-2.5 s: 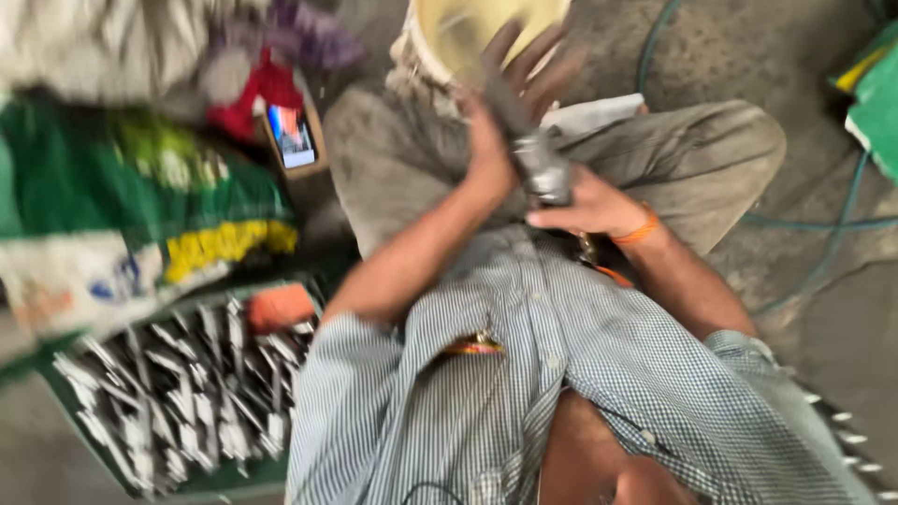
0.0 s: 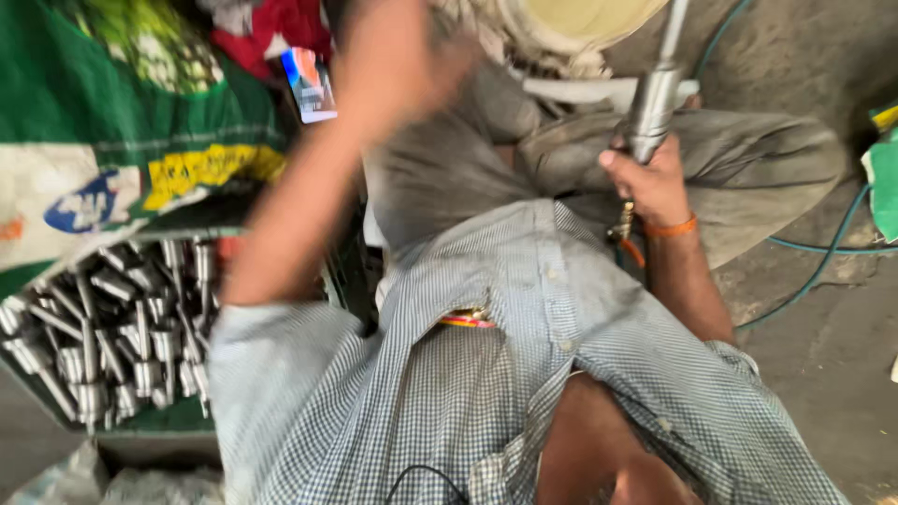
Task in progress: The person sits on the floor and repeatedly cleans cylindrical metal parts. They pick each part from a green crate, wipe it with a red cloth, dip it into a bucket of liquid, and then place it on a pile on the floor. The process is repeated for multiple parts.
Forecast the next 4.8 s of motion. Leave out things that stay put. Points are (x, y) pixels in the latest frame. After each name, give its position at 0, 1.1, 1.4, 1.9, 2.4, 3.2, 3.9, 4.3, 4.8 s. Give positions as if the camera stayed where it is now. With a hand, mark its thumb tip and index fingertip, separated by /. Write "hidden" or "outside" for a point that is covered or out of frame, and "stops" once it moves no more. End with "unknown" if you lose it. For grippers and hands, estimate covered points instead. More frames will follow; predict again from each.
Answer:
steel cylindrical part with long shaft: (662, 70) (672, 32) outside (841, 22) (677, 84) (618, 28) (616, 18) (623, 6) outside
air hose with steel adapter and orange-handled valve: (631, 189) (642, 174) (675, 157) (698, 150) (645, 206) (642, 159) (647, 150) (668, 136) (727, 97)
left hand: (521, 85)/outside (762, 19)/outside (726, 138)/(736, 44) (682, 172)/(661, 162) (673, 158)/(677, 164) (650, 71)/(695, 93) (645, 61)/(697, 87) (645, 46)/(700, 73) (654, 54)/(697, 76)
right hand: (600, 159)/(615, 147) (608, 144)/(621, 128) (666, 114)/(665, 109) (711, 100)/(708, 102) (640, 182)/(632, 180) (621, 183)/(638, 129) (616, 191)/(641, 119) (650, 175)/(667, 103) (777, 99)/(724, 55)

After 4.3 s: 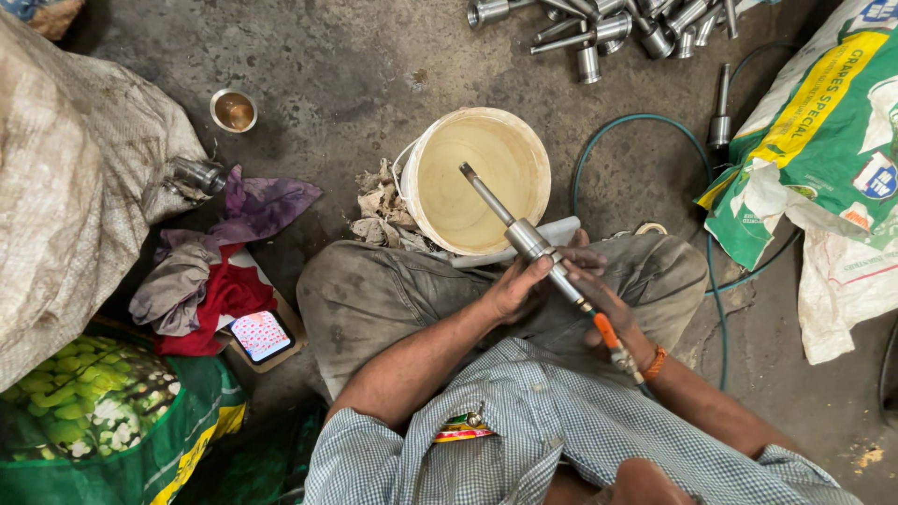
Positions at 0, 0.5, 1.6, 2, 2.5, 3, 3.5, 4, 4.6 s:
steel cylindrical part with long shaft: (514, 224) (515, 211) (494, 191) (491, 189) (495, 190) (491, 194) (583, 252) (517, 221) (558, 213)
air hose with steel adapter and orange-handled valve: (586, 309) (613, 271) (587, 225) (582, 221) (589, 226) (556, 294) (591, 348) (548, 298) (573, 307)
left hand: (546, 259)/(587, 259) (550, 253)/(582, 251) (565, 272)/(578, 265) (563, 270)/(575, 254) (554, 262)/(577, 260) (505, 207)/(535, 225) (637, 335)/(643, 305) (563, 228)/(546, 216) (571, 275)/(539, 197)
right hand: (587, 340)/(571, 275) (649, 276)/(595, 238) (627, 217)/(567, 205) (617, 211)/(558, 199) (627, 223)/(567, 207) (563, 325)/(578, 297) (603, 349)/(567, 335) (522, 287)/(533, 254) (544, 287)/(553, 255)

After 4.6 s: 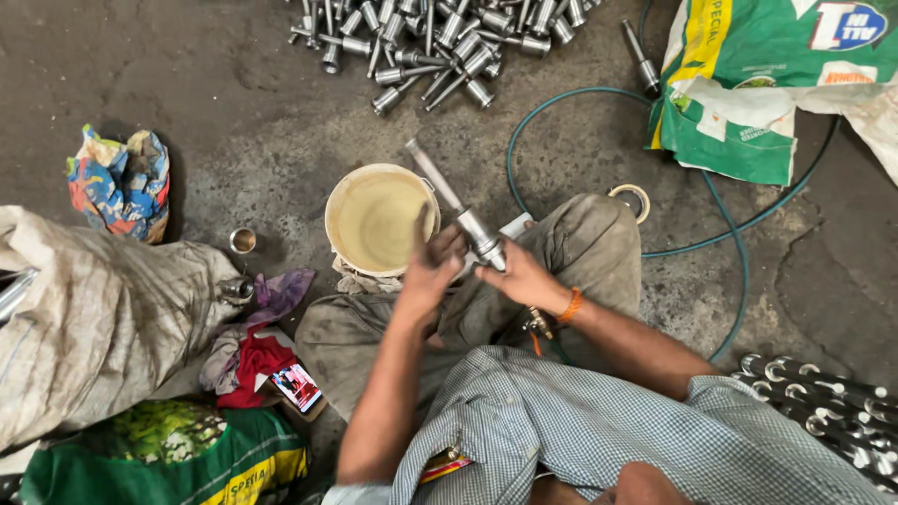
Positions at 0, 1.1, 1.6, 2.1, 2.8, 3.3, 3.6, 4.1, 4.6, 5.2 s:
steel cylindrical part with long shaft: (460, 212) (518, 126) hidden hidden hidden hidden hidden hidden hidden hidden
steel cylindrical part with long shaft: hidden hidden hidden hidden hidden hidden (286, 338) (375, 271) (411, 222) (419, 289)
air hose with steel adapter and orange-handled valve: (516, 286) (536, 220) (536, 162) (575, 176) (579, 174) (549, 177) (503, 286) (476, 307) (495, 287) (508, 342)
left hand: (456, 254)/(424, 205) (311, 277)/(307, 246) (227, 446)/(218, 451) outside outside unknown
right hand: (476, 277)/(479, 247) (509, 178)/(531, 162) (509, 141)/(517, 134) (548, 149)/(552, 154) (552, 136)/(563, 153) (531, 153)/(543, 169) (466, 285)/(478, 258) (446, 309)/(437, 278) (453, 291)/(449, 257) (477, 351)/(469, 325)

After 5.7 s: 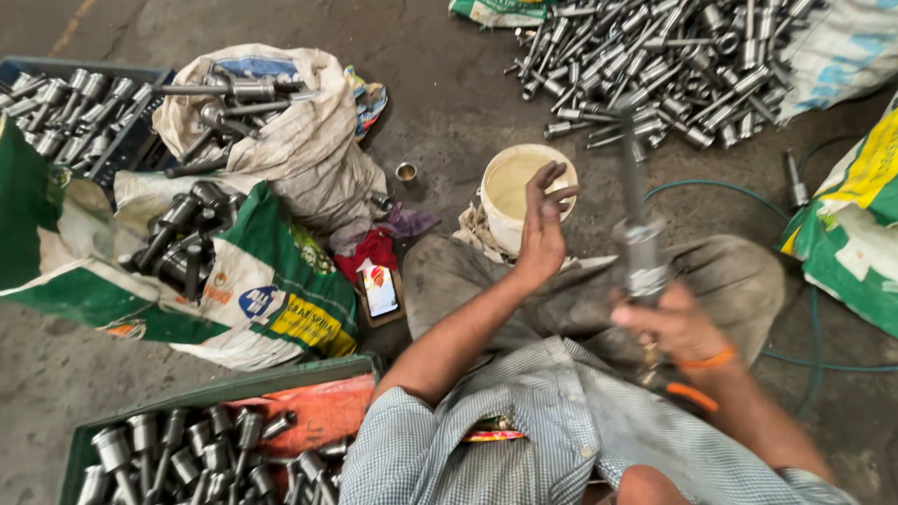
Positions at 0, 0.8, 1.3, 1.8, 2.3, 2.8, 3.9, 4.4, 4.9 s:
steel cylindrical part with long shaft: (636, 217) hidden hidden (817, 266) (632, 225) (692, 217) (563, 233) (556, 228) (555, 223)
air hose with steel adapter and orange-handled valve: (648, 323) (869, 299) (835, 333) (764, 357) (653, 322) (656, 286) (604, 291) (601, 283) (603, 273)
left hand: (552, 199)/(552, 163) (465, 162)/(467, 155) (509, 215)/(504, 203) (692, 271)/(680, 226) (677, 214)/(660, 201) (662, 347)/(667, 326) (584, 240)/(609, 260) (578, 237)/(606, 257) (572, 229)/(610, 245)
right hand: (619, 315)/(620, 297) (857, 249)/(867, 272) (843, 276)/(842, 279) (740, 316)/(788, 299) (623, 306)/(627, 290) (651, 258)/(657, 274) (595, 316)/(606, 276) (594, 304)/(590, 267) (601, 291)/(596, 261)

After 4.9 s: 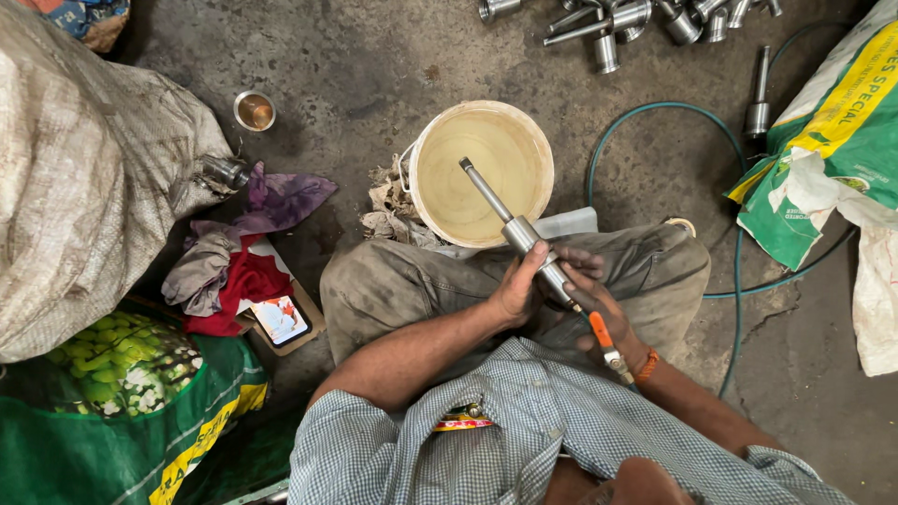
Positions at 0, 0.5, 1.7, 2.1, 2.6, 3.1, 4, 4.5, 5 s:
steel cylindrical part with long shaft: (512, 222) (510, 206) (495, 178) (486, 173) (483, 174) (515, 194) (583, 294) (553, 223) (565, 223)
air hose with steel adapter and orange-handled valve: (578, 310) (597, 277) (589, 223) (575, 211) (564, 204) (590, 268) (598, 378) (575, 314) (579, 316)
left hand: (539, 242)/(581, 255) (541, 235)/(578, 234) (540, 233)/(555, 204) (533, 223)/(546, 195) (527, 216)/(544, 199) (499, 194)/(542, 203) (612, 364)/(626, 327) (567, 271)/(545, 229) (583, 278)/(543, 203)
right hand: (579, 344)/(566, 283) (627, 297)/(587, 253) (652, 221)/(564, 210) (634, 204)/(559, 197) (613, 200)/(553, 193) (622, 290)/(602, 237) (601, 360)/(558, 360) (542, 286)/(547, 268) (547, 292)/(554, 273)

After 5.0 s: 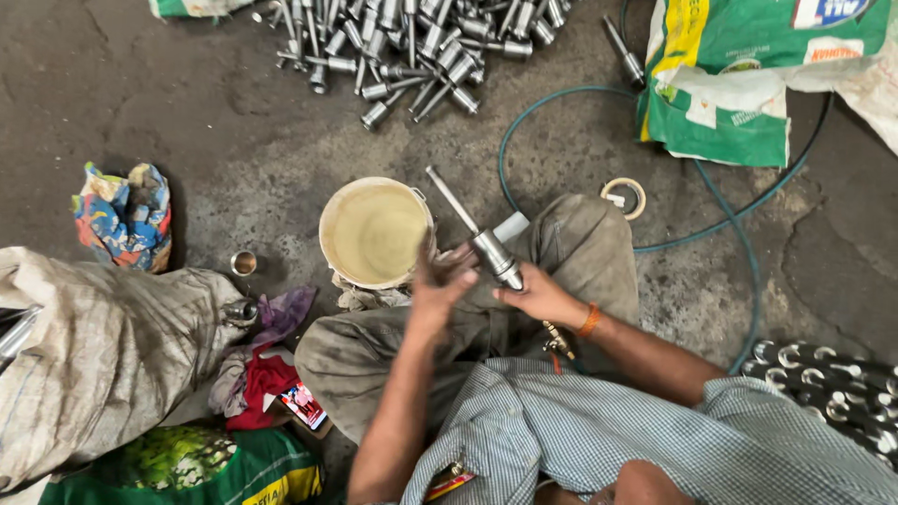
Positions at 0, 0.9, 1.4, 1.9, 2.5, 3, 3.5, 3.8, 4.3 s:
steel cylindrical part with long shaft: (478, 236) (485, 216) outside hidden hidden hidden hidden hidden hidden
steel cylindrical part with long shaft: hidden hidden hidden hidden hidden hidden hidden (315, 436) (418, 331)
air hose with steel adapter and orange-handled valve: (535, 309) (534, 306) (519, 300) (528, 291) (547, 250) (545, 269) (535, 277) (537, 330) (544, 335)
left hand: (472, 271)/(434, 230) (480, 169)/(467, 174) outside (289, 247)/(277, 235) outside outside unknown
right hand: (492, 299)/(495, 280) (498, 296)/(509, 288) (488, 299)/(488, 287) (496, 287)/(510, 283) (522, 236)/(541, 245) (521, 257)/(534, 257) (506, 268)/(512, 263) (498, 334)/(499, 316) (509, 346)/(502, 317)

